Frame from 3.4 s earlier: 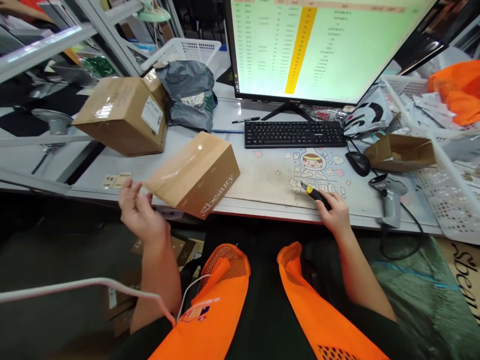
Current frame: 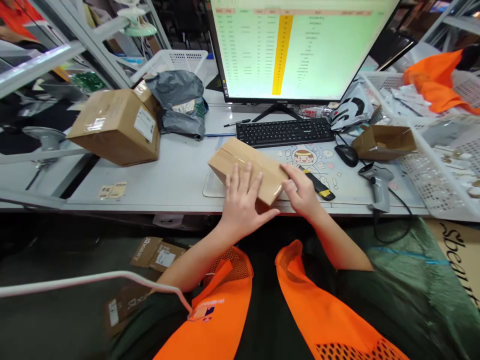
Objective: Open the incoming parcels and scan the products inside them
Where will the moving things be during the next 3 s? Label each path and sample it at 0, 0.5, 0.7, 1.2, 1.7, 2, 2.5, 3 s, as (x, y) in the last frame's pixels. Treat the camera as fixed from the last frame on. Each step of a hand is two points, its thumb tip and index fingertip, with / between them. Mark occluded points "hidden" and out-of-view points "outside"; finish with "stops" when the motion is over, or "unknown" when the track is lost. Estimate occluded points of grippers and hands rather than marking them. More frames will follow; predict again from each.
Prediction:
small brown cardboard parcel box: (249, 171) (233, 172) (229, 171) (240, 167) (248, 165) (244, 170) (245, 170) (240, 183)
pale blue product box: hidden hidden hidden (236, 160) (235, 168) (237, 167) (244, 174) (244, 187)
left hand: (269, 202)/(257, 172) (239, 200)/(240, 181) (235, 199)/(242, 184) (259, 197)/(269, 178) (260, 199)/(246, 202) (230, 180)/(228, 171) (202, 141)/(207, 134) (236, 177)/(253, 162)
right hand: (283, 183)/(277, 165) (248, 201)/(248, 189) (249, 194)/(244, 192) (282, 160)/(279, 167) (294, 153)/(291, 165) (293, 157)/(301, 151) (264, 201)/(265, 184) (256, 219)/(283, 179)

